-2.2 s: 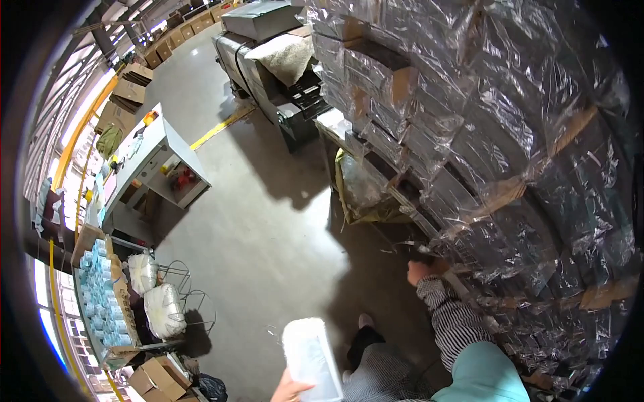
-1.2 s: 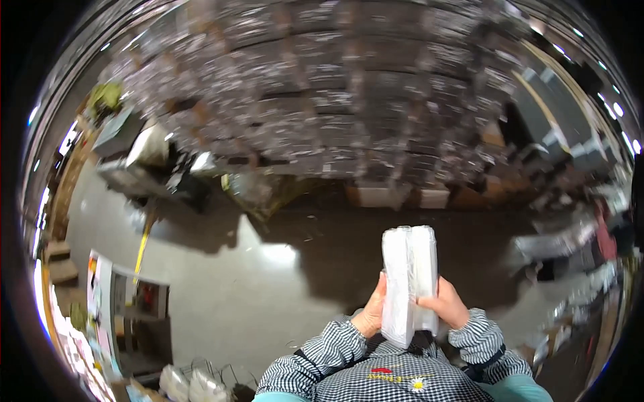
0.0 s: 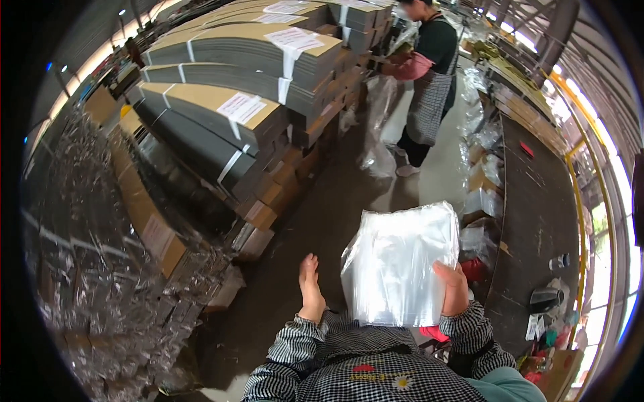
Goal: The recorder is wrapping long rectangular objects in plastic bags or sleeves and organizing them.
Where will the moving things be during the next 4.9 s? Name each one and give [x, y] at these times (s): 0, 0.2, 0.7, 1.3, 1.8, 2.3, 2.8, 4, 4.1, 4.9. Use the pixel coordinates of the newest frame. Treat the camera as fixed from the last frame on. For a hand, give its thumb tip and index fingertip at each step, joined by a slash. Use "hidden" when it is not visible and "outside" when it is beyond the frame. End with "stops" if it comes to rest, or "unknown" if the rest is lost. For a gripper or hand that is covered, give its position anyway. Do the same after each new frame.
stack of long clear plastic sleeves: [401, 266] [412, 262] [415, 283] [428, 299] [445, 302] [512, 254] [525, 213] [574, 184] [575, 203] [528, 240]
left hand: [309, 262]/[315, 256] [366, 268]/[356, 230] [370, 234]/[378, 237] [400, 245]/[398, 249] [444, 292]/[449, 282] [552, 241]/[553, 220] [551, 197]/[550, 184] [507, 207]/[512, 203] [507, 213]/[512, 210] [514, 229]/[521, 226]
right hand: [438, 266]/[426, 252] [435, 265]/[427, 248] [447, 292]/[447, 278] [457, 311]/[462, 295] [458, 323]/[464, 305] [537, 283]/[528, 273] [555, 228]/[576, 211] [615, 168]/[617, 177] [619, 190]/[619, 191] [582, 265]/[587, 278]

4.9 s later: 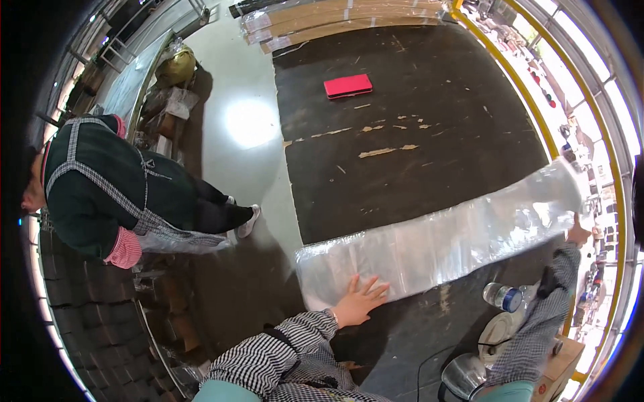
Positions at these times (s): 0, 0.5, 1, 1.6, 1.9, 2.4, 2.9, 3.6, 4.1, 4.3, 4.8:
stack of long clear plastic sleeves: [443, 244] [428, 251] [428, 251] [428, 251] [428, 251] [428, 251] [428, 251] [428, 251] [428, 251] hidden hidden
small bunch of clear plastic sleeves: hidden hidden hidden hidden hidden hidden hidden [463, 245] hidden hidden outside
left hand: [367, 319]/[386, 297] [330, 342]/[345, 325] [231, 351]/[229, 339] [239, 361]/[236, 349] [237, 361]/[235, 350] [242, 370]/[241, 360] unknown
right hand: [572, 215]/[585, 230] [346, 265]/[335, 244] [327, 273]/[323, 246] [337, 279]/[331, 257] [340, 279]/[331, 257] [342, 275]/[333, 261] [340, 272]/[334, 263] [492, 237]/[495, 223] unknown

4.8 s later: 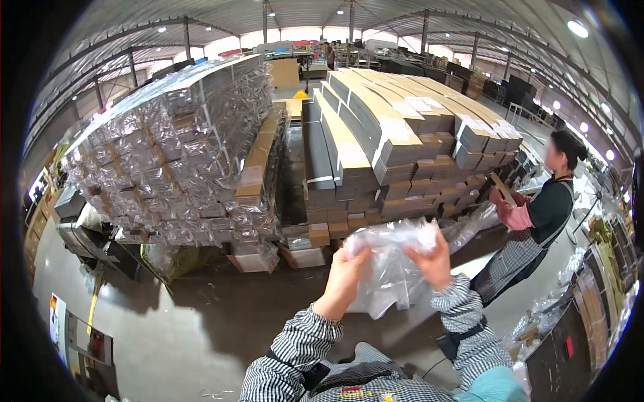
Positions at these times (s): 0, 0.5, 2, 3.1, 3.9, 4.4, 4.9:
small bunch of clear plastic sleeves: [390, 261] [373, 207] [272, 231] [293, 264] [322, 263] [305, 271] [318, 259]
long strapped bundle of dark gray strips: [319, 161] [319, 161] [311, 146] [316, 167] stops
left hand: [368, 248]/[373, 245] [381, 249]/[357, 199] [247, 200]/[248, 206] [272, 242]/[274, 238] [305, 242]/[300, 241] [271, 263]/[286, 269] [320, 243]/[322, 245]
right hand: [406, 248]/[414, 233] [370, 195]/[383, 194] [311, 189]/[318, 170] [328, 231]/[321, 231] [357, 232]/[352, 236] [365, 255]/[365, 263] [361, 234]/[361, 237]

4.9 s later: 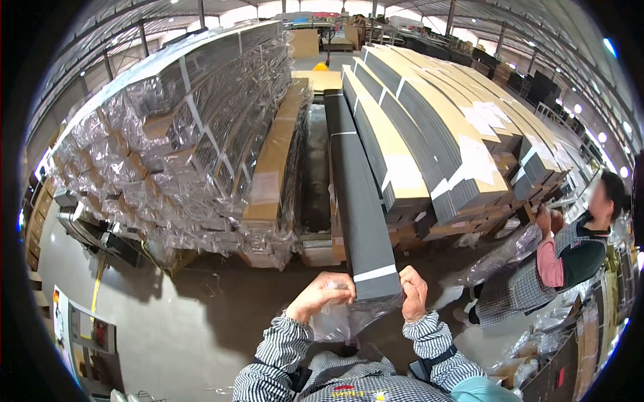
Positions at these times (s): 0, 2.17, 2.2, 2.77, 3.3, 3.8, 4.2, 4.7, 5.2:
small bunch of clear plastic sleeves: [347, 317] [316, 322] [317, 324] [300, 353] [297, 364] [295, 361] [322, 380] [259, 360] [194, 294]
long strapped bundle of dark gray strips: [355, 191] [344, 254] [343, 248] [314, 308] [306, 333] [325, 336] [351, 299] [330, 172] [285, 139]
left hand: [352, 298]/[353, 299] [314, 304]/[310, 289] [313, 303]/[306, 288] [293, 321]/[285, 301] [286, 328]/[274, 305] [316, 353]/[314, 347] [341, 341]/[350, 332] [238, 345]/[249, 343] [235, 302]/[248, 295]
right hand: [402, 285]/[401, 288] [360, 300]/[358, 288] [358, 299]/[355, 287] [338, 304]/[337, 298] [330, 311]/[333, 308] [349, 305]/[342, 305] [331, 343]/[334, 314] [375, 173]/[361, 161] [314, 85]/[299, 89]

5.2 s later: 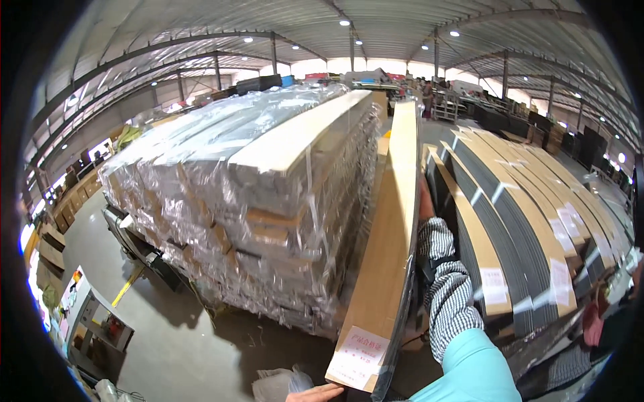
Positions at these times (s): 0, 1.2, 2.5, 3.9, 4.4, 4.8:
small bunch of clear plastic sleeves: [282, 385] [341, 393] outside [402, 392] [383, 394] [361, 396]
long strapped bundle of dark gray strips: [392, 236] [375, 226] stops
long strapped bundle with tan cardboard face: [445, 268] [445, 268] [445, 268] [426, 257] [447, 388] [421, 380]
left hand: [330, 400]/[340, 392] [302, 361]/[295, 342] outside [395, 360]/[391, 356] [397, 375]/[394, 353] [387, 382]/[390, 363]
right hand: [421, 177]/[404, 177] [420, 352]/[431, 328] outside [431, 355]/[428, 354] [446, 354]/[439, 352] [429, 377]/[432, 372]

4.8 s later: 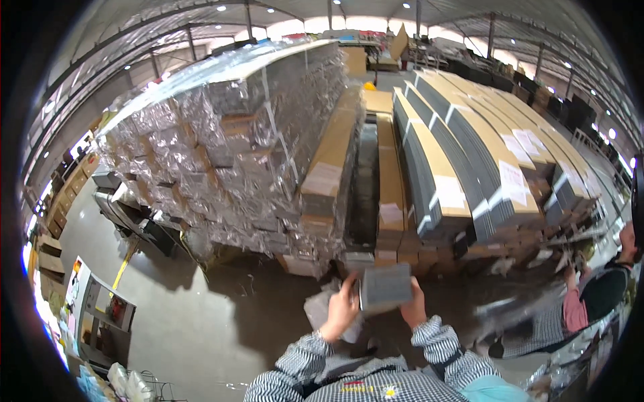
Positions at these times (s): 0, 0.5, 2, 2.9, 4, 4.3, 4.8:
small bunch of clear plastic sleeves: [330, 310] [338, 336] [298, 306] [307, 265] [351, 338] [369, 336] [376, 310]
long strapped bundle with tan cardboard face: [385, 288] [384, 302] [364, 132] [324, 141] stops
long strapped bundle with tan cardboard face: [388, 171] [388, 171] hidden [387, 171] [390, 213] stops
left hand: [354, 295]/[354, 272] [335, 277]/[327, 241] [302, 265]/[309, 257] [298, 253]/[296, 238] [351, 321]/[350, 324] [358, 327]/[350, 331] [374, 290]/[377, 292]
right hand: [397, 291]/[399, 285] [419, 343]/[438, 307] [389, 106]/[391, 102] [382, 226]/[399, 210] [388, 324]/[385, 334] [417, 316]/[417, 326] [412, 295]/[411, 293]

